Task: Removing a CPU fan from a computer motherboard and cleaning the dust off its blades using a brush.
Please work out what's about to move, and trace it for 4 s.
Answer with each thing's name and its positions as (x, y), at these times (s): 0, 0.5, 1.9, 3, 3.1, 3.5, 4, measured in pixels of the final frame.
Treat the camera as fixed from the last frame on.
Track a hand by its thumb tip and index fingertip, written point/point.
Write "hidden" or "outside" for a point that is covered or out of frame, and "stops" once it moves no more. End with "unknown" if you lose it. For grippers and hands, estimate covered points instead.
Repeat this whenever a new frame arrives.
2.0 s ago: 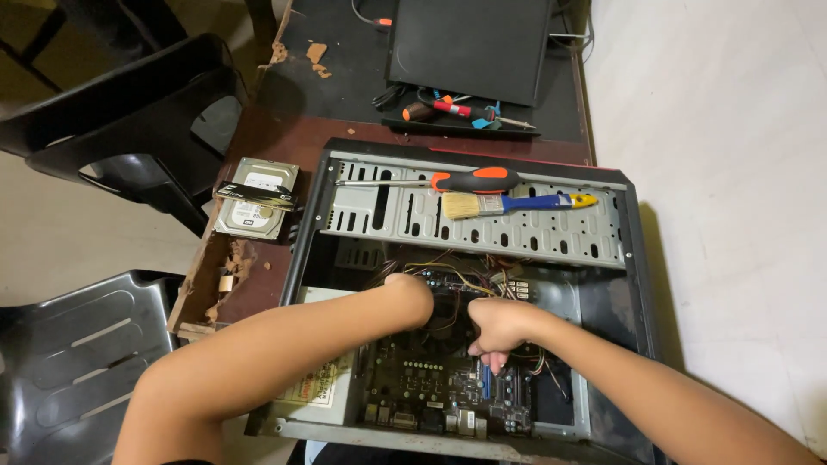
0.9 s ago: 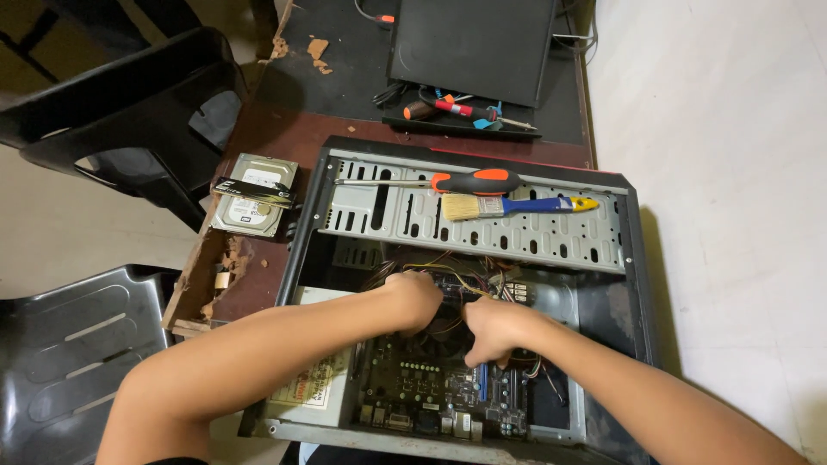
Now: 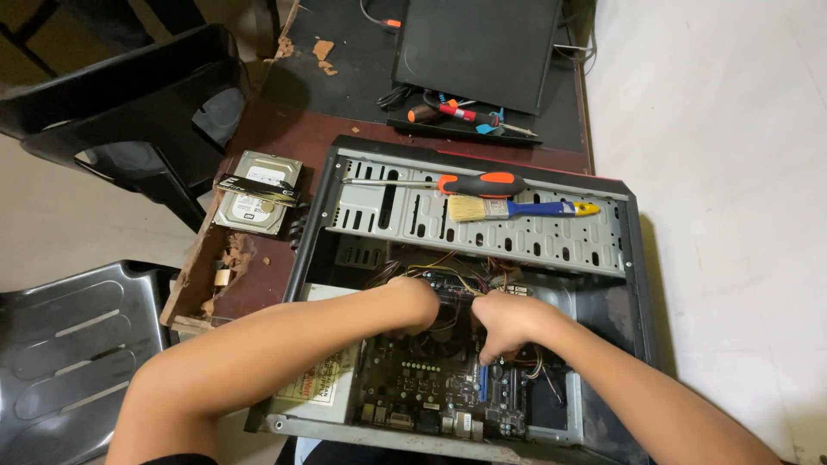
black CPU fan with wires: (447, 329) (449, 328) (493, 306) (493, 277) (489, 271) (488, 261) (465, 247)
left hand: (409, 315)/(408, 316) (426, 320)/(432, 306) (487, 297)/(481, 265) (492, 278)/(478, 225) (489, 274)/(475, 238) (491, 246)/(469, 240) (453, 219)/(456, 223)
right hand: (486, 372)/(499, 343) (483, 365)/(500, 345) (495, 291)/(500, 288) (505, 263)/(501, 243) (500, 260)/(498, 239) (497, 243)/(487, 214) (527, 198)/(525, 187)

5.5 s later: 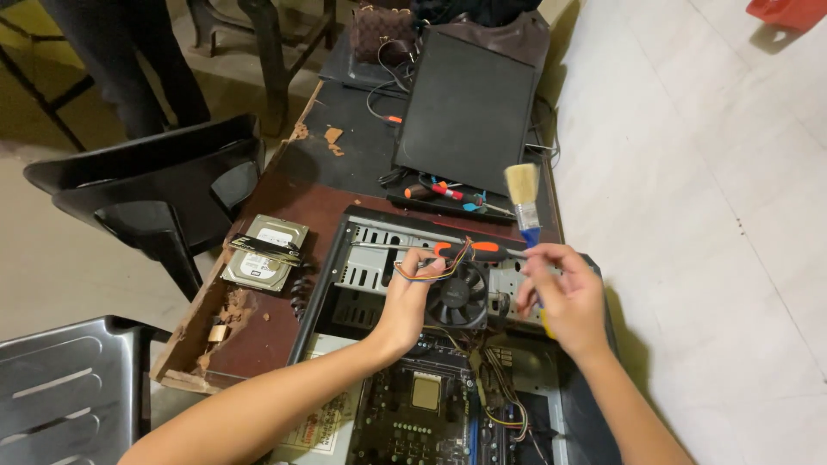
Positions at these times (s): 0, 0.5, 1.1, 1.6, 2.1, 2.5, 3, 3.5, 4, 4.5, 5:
black CPU fan with wires: (455, 294) (461, 297) (464, 301) (464, 303) (465, 300) (466, 310) (468, 305) (473, 319) (470, 321) (473, 330) (477, 330)
blue and yellow paintbrush: (534, 248) (583, 293) (566, 340) (563, 340) (553, 343) (556, 359) (528, 330) (580, 341) (542, 352) (539, 358) (563, 333)
left hand: (438, 258)/(439, 275) (446, 266)/(451, 273) (450, 268)/(448, 275) (451, 272)/(451, 274) (453, 273)/(450, 280) (458, 283)/(453, 291) (457, 277)/(457, 288) (468, 288)/(461, 301) (470, 291)/(458, 307) (475, 302)/(456, 316) (474, 298)/(451, 308)
right hand: (537, 263)/(533, 255) (574, 312)/(567, 284) (592, 369)/(576, 343) (582, 345)/(563, 334) (568, 341)/(547, 338) (561, 350)/(542, 348) (537, 336)/(517, 330) (547, 320)/(538, 315) (504, 337)/(484, 341) (505, 341)/(500, 352) (541, 329)/(521, 332)

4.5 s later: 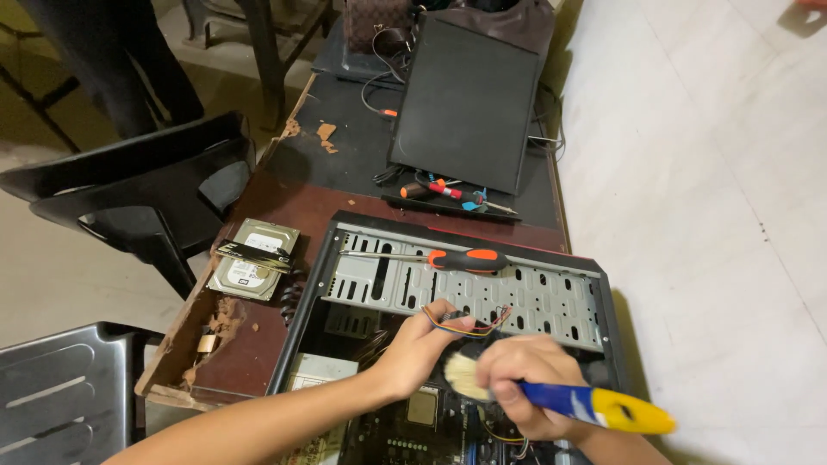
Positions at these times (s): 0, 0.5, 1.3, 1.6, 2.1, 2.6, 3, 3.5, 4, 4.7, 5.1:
black CPU fan with wires: (468, 351) (473, 350) (465, 343) (466, 340) (457, 320) (459, 332) (467, 346) (464, 354) stops
blue and yellow paintbrush: (538, 394) (565, 364) (526, 371) (543, 383) (522, 376) (535, 359) (548, 378) (541, 375) (542, 392) (547, 380) (531, 378)
left hand: (469, 321)/(450, 336) (469, 315)/(445, 325) (455, 297)/(444, 323) (451, 292)/(440, 320) (438, 279)/(428, 307) (442, 283)/(432, 311) (450, 294)/(433, 319) (452, 295)/(438, 323) (450, 294)/(430, 321) stops
right hand: (498, 383)/(494, 389) (539, 367)/(518, 364) (494, 355)/(487, 362) (502, 368)/(487, 363) (469, 367)/(463, 370) (502, 342)/(499, 374) (508, 353)/(506, 387) (495, 343)/(483, 356) (505, 368)/(485, 366) (502, 356)/(489, 364) (495, 359)/(513, 385)

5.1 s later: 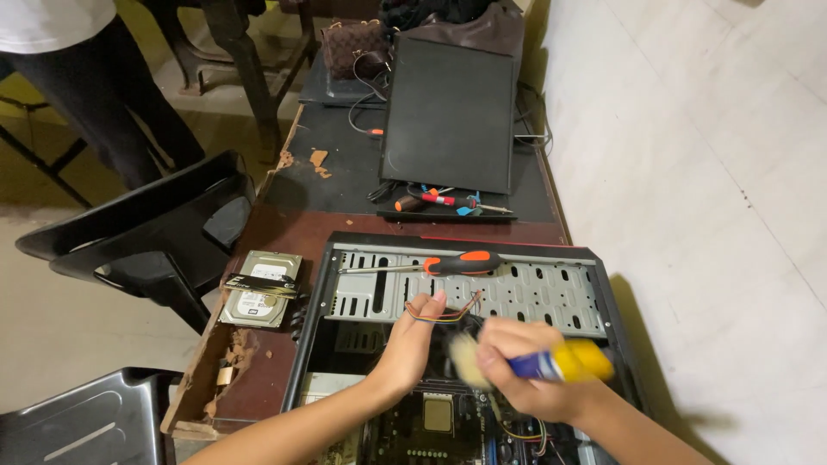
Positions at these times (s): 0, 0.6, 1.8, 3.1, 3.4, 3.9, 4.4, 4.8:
black CPU fan with wires: (456, 349) (448, 333) (457, 343) (452, 345) (456, 349) (454, 351) (460, 357) (454, 349)
blue and yellow paintbrush: (517, 366) (530, 370) (542, 376) (511, 373) (529, 366) (515, 378) (531, 380) (508, 382)
left hand: (439, 295)/(423, 323) (426, 282)/(433, 313) (434, 289)/(442, 325) (432, 292)/(421, 324) (435, 295)/(422, 326) (435, 293)/(420, 324) (448, 305)/(453, 332) (436, 296)/(446, 328)
right hand: (480, 351)/(503, 375) (487, 359)/(478, 378) (504, 367)/(482, 373) (465, 365)/(462, 377) (486, 351)/(487, 380) (472, 374)/(465, 385) (496, 380)/(475, 371) (461, 365)/(475, 380)

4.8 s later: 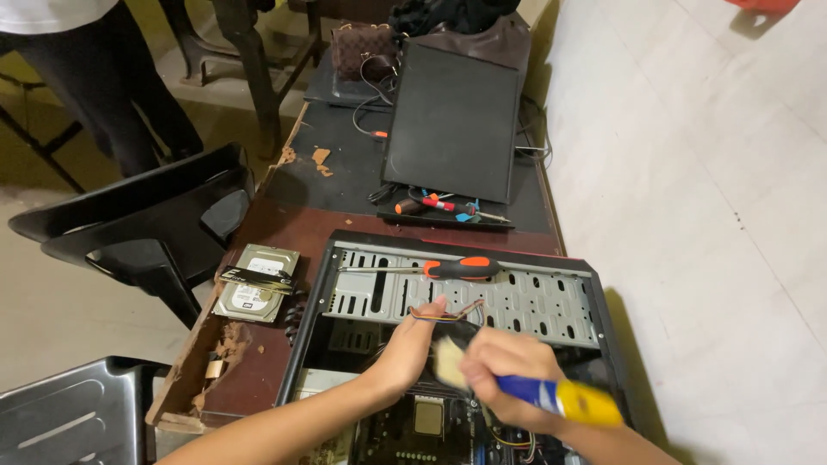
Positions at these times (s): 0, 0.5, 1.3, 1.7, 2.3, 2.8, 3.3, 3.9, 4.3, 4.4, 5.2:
blue and yellow paintbrush: (513, 385) (550, 367) (506, 371) (537, 362) (541, 365) (539, 361) (527, 376) (540, 375) (532, 380) (520, 377) (523, 378)
left hand: (441, 299)/(448, 331) (441, 300)/(449, 292) (434, 288)/(438, 314) (437, 293)/(435, 320) (441, 297)/(450, 316) (439, 291)/(434, 321) (439, 294)/(445, 317) (436, 289)/(423, 317) (435, 289)/(430, 319) (435, 289)/(437, 319) (447, 297)/(438, 327)
right hand: (468, 366)/(480, 382) (508, 345)/(488, 370) (469, 357)/(490, 386) (489, 345)/(498, 382) (490, 348)/(488, 380) (496, 342)/(501, 385) (482, 357)/(491, 391) (492, 359)/(493, 399) (492, 358)/(478, 375) (476, 362)/(478, 392) (484, 375)/(470, 376)

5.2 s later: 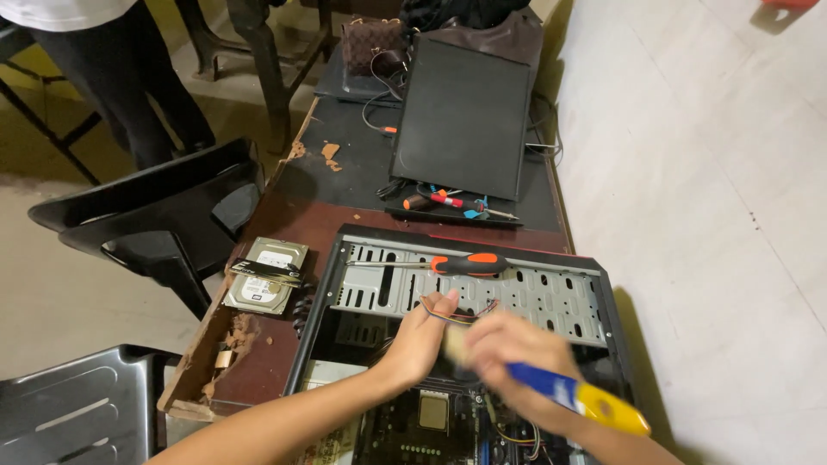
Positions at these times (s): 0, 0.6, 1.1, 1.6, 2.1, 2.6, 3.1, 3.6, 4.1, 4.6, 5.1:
black CPU fan with wires: (463, 346) (452, 332) (456, 338) (461, 341) (455, 338) (454, 342) (463, 350) (458, 345) (456, 343) stops
blue and yellow paintbrush: (526, 375) (522, 369) (510, 372) (545, 356) (524, 374) (527, 373) (545, 375) (534, 373) (533, 375) (524, 371) (534, 354)
left hand: (452, 294)/(442, 323) (434, 275)/(458, 302) (440, 284)/(452, 316) (447, 289)/(445, 315) (439, 284)/(446, 312) (439, 285)/(428, 314) (452, 296)/(442, 325) (444, 290)/(435, 317) (443, 288)/(430, 316) (442, 288)/(432, 317) (439, 285)/(451, 303)
right hand: (487, 371)/(473, 372) (486, 368)/(470, 363) (474, 374)/(476, 389) (504, 330)/(497, 351) (480, 357)/(473, 373) (479, 348)/(471, 359) (494, 358)/(485, 366) (487, 349)/(482, 367) (489, 359)/(508, 392) (480, 360)/(498, 406) (496, 342)/(507, 386)

